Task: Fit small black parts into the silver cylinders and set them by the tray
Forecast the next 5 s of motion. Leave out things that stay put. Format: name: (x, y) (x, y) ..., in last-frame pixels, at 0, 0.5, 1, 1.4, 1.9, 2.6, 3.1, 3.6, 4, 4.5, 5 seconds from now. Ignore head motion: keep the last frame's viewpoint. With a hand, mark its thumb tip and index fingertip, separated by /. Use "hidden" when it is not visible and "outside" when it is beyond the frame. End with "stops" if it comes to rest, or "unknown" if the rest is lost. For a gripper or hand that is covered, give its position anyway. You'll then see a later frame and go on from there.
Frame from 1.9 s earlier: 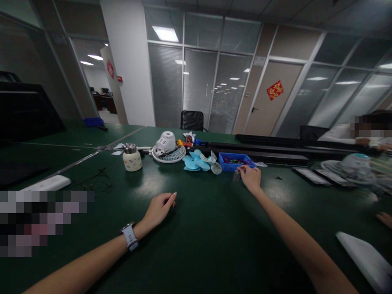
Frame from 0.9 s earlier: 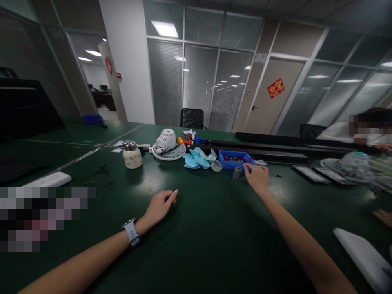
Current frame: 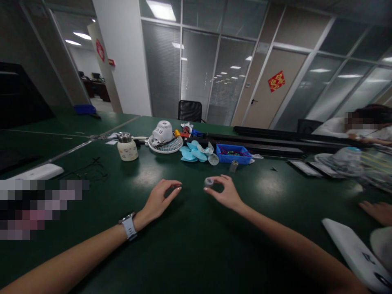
silver metal cylinder: (209, 182) (188, 199) (197, 193) (200, 188) (196, 195) (205, 186) (256, 169) (251, 166) stops
small black part: hidden hidden (179, 194) (180, 195) (178, 198) (178, 198) (178, 198) (178, 198) (177, 199) (251, 156) (254, 161)
left hand: (180, 190)/(181, 185) (187, 198)/(192, 194) (179, 193)/(177, 188) (180, 194)/(181, 188) (174, 185)/(174, 177) (166, 187)/(170, 178) (171, 187)/(173, 182) (173, 189)/(175, 186) stops
right hand: (207, 190)/(209, 181) (183, 208)/(190, 199) (196, 190)/(198, 189) (202, 179)/(195, 182) (191, 197)/(196, 192) (205, 177)/(199, 182) (252, 164)/(256, 164) (247, 166)/(262, 160) (177, 202)/(176, 194) (250, 157)/(250, 156) (255, 161)/(255, 161)

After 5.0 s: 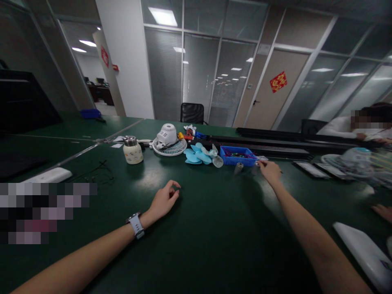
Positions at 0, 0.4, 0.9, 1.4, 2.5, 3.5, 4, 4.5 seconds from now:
silver metal cylinder: (239, 168) (239, 168) (239, 167) (199, 206) (212, 193) (210, 197) (214, 191) (243, 168)
small black part: hidden hidden hidden (198, 202) (185, 195) (184, 200) stops
left hand: (179, 191)/(180, 188) (179, 191)/(180, 188) (179, 190)/(180, 187) (195, 208)/(199, 198) (182, 189)/(186, 192) (179, 188)/(180, 198) (182, 189)/(181, 200) (183, 189)/(180, 201)
right hand: (260, 162)/(260, 162) (259, 163)/(261, 164) (235, 167)/(240, 165) (195, 214)/(196, 202) (211, 183)/(206, 191) (210, 194)/(207, 194) (213, 185)/(210, 188) (240, 166)/(243, 164)

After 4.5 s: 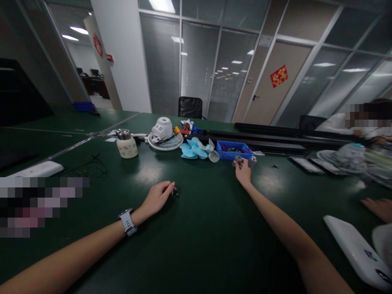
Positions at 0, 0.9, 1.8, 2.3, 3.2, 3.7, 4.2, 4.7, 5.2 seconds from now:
silver metal cylinder: (252, 162) (252, 162) (252, 162) (252, 162) (188, 194) (197, 187) (201, 182) (195, 188) (255, 164)
small black part: hidden hidden hidden hidden (188, 191) (181, 191) (179, 190) (178, 195) (178, 195)
small black part: (177, 194) (177, 193) (238, 157) hidden hidden hidden hidden hidden hidden
left hand: (176, 184)/(174, 195) (169, 181)/(172, 189) (170, 182)/(173, 190) (171, 182)/(174, 190) (184, 194)/(188, 189) (178, 190)/(177, 183) (178, 188)/(178, 177) (171, 183)/(175, 190) (171, 181)/(172, 190)
right hand: (235, 161)/(239, 159) (180, 194)/(179, 191) (239, 155)/(241, 157) (248, 163)/(253, 163) (185, 201)/(186, 190) (194, 190)/(193, 182) (203, 177)/(197, 177) (193, 194)/(194, 181) (249, 160)/(253, 159)

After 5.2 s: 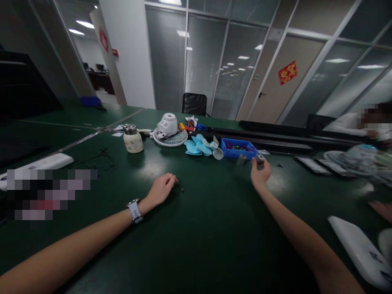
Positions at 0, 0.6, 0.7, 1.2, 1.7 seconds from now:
small black part: (183, 190) (183, 190) (183, 190) (192, 177) (259, 154)
right hand: (254, 158)/(258, 157) (249, 160)/(261, 152) (228, 165)/(230, 156) (194, 177)/(194, 176) (262, 153)/(263, 156)

